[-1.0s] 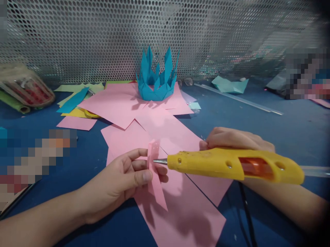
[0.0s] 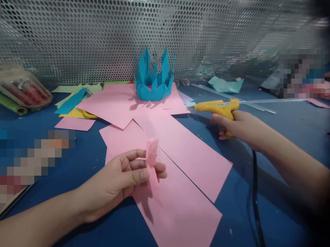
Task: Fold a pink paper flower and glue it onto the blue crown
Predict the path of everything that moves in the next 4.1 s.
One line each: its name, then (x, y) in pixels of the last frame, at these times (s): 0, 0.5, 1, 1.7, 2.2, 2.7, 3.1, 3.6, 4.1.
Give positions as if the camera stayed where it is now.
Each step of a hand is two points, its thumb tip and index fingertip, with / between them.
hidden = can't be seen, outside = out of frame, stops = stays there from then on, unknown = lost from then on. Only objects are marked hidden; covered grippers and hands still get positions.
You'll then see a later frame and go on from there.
yellow hot glue gun: (229, 132) (231, 121) stops
folded pink paper flower: (152, 165) (153, 169) (155, 175) (159, 173) (158, 175) (156, 171) (154, 169) (155, 172) (156, 180)
left hand: (159, 169)/(159, 162) (161, 173)/(159, 164) (161, 176)/(153, 164) (164, 173)/(159, 170) (164, 171)/(157, 170) (160, 171)/(150, 174) (158, 167)/(147, 170) (149, 171)/(148, 177) (143, 180)/(161, 183)

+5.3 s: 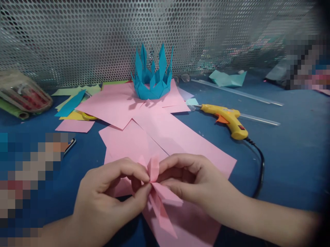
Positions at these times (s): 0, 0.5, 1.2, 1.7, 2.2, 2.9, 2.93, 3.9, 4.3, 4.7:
folded pink paper flower: (156, 185) (156, 180) (156, 185) (156, 185) (158, 183) (157, 179) (157, 179) (157, 179) (157, 180) (156, 181)
left hand: (143, 182)/(148, 191) (151, 179)/(154, 154) (153, 187)/(163, 161) (152, 184)/(161, 159) (145, 182)/(159, 163) (154, 190)/(166, 163) (154, 191)/(166, 163) (155, 191)/(165, 171) (156, 189)/(163, 175) (155, 186)/(167, 174)
right hand: (155, 200)/(157, 177) (156, 183)/(152, 174) (155, 188)/(151, 184) (162, 194)/(163, 188) (163, 194)/(163, 197) (158, 182)/(162, 181) (158, 182)/(160, 177) (160, 179)/(155, 182) (162, 177)/(159, 185) (160, 181)/(153, 181)

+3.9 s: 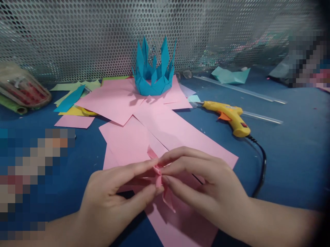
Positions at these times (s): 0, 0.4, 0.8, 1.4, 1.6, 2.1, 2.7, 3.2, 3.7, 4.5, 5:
folded pink paper flower: (159, 174) (159, 176) (158, 177) (162, 181) (165, 183) (163, 185) (160, 186) (159, 186) (158, 196) (157, 183) (159, 180)
left hand: (157, 187)/(168, 167) (158, 185)/(166, 171) (157, 181)/(170, 169) (159, 187)/(169, 175) (160, 192)/(171, 182) (159, 186)/(166, 172) (156, 185)/(158, 195) (151, 184)/(156, 194) (162, 189)/(162, 195) (152, 181)/(157, 191) (156, 180)/(161, 183)
right hand: (162, 174)/(157, 178) (164, 172)/(161, 180) (162, 177)/(155, 177) (160, 177)/(162, 183) (165, 178)/(164, 185) (161, 181)/(164, 185) (164, 184)/(158, 184) (162, 185)/(161, 197) (169, 196)/(168, 211) (166, 188)/(156, 191) (164, 181)/(160, 185)

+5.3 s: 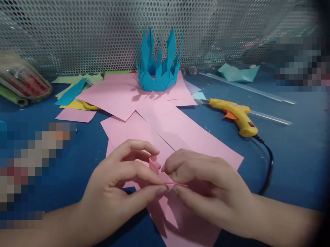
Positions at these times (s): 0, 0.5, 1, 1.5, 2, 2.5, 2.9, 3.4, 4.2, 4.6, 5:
folded pink paper flower: (162, 180) (165, 183) (165, 167) (166, 172) (164, 176) (166, 179) (163, 172) (162, 163) (158, 167) (164, 183) (160, 183)
left hand: (162, 182)/(168, 189) (164, 185)/(166, 184) (174, 211)/(172, 148) (168, 206)/(174, 151) (160, 179)/(165, 170) (158, 179)/(164, 183) (165, 188)/(166, 180) (162, 165)/(161, 165) (161, 166)/(159, 168) (163, 183)/(166, 182) (169, 185)/(167, 183)
right hand: (171, 185)/(175, 199) (173, 186)/(182, 202) (172, 163)/(175, 169) (177, 172)/(182, 183) (171, 177)/(170, 178) (173, 178)/(169, 181) (166, 181)/(160, 180) (169, 162)/(163, 160) (166, 180)/(173, 177) (170, 189)/(177, 198) (174, 187)/(169, 197)

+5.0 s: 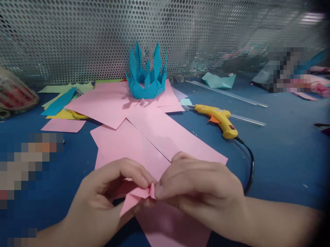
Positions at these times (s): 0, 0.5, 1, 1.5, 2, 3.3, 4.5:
folded pink paper flower: (145, 193) (147, 183) (144, 168) (141, 178) (144, 174) (148, 171) (155, 183)
left hand: (156, 195)/(151, 193) (153, 189)/(149, 173) (147, 182)/(131, 186) (143, 182)/(131, 182) (146, 197)/(150, 199) (133, 190)/(134, 189) (134, 193)/(144, 199)
right hand: (160, 196)/(154, 207) (149, 205)/(153, 185) (150, 176)/(156, 173) (155, 169)/(149, 178) (158, 183)/(149, 186) (154, 190)/(147, 195) (177, 201)/(155, 196)

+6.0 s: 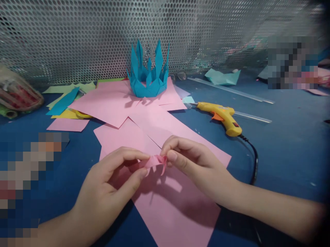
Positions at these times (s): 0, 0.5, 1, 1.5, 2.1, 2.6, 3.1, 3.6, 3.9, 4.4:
folded pink paper flower: (158, 163) (149, 160) (153, 168) (157, 172) (147, 167) (146, 162) (151, 164) (157, 167) (155, 167) (151, 164)
left hand: (144, 167)/(151, 163) (134, 167)/(143, 167) (139, 170)/(137, 174) (143, 172)/(144, 180) (145, 180)/(152, 182) (145, 173)/(152, 174) (140, 174)/(149, 182) (145, 178)/(154, 182) (143, 177)/(150, 186) (145, 179)/(153, 186)
right hand: (162, 151)/(163, 162) (158, 169)/(159, 149) (158, 188)/(160, 171) (160, 190)/(168, 178) (154, 187)/(159, 175) (149, 182)/(151, 176) (152, 182)/(150, 178) (158, 177)/(155, 181) (154, 183)/(156, 174) (160, 180)/(148, 179)

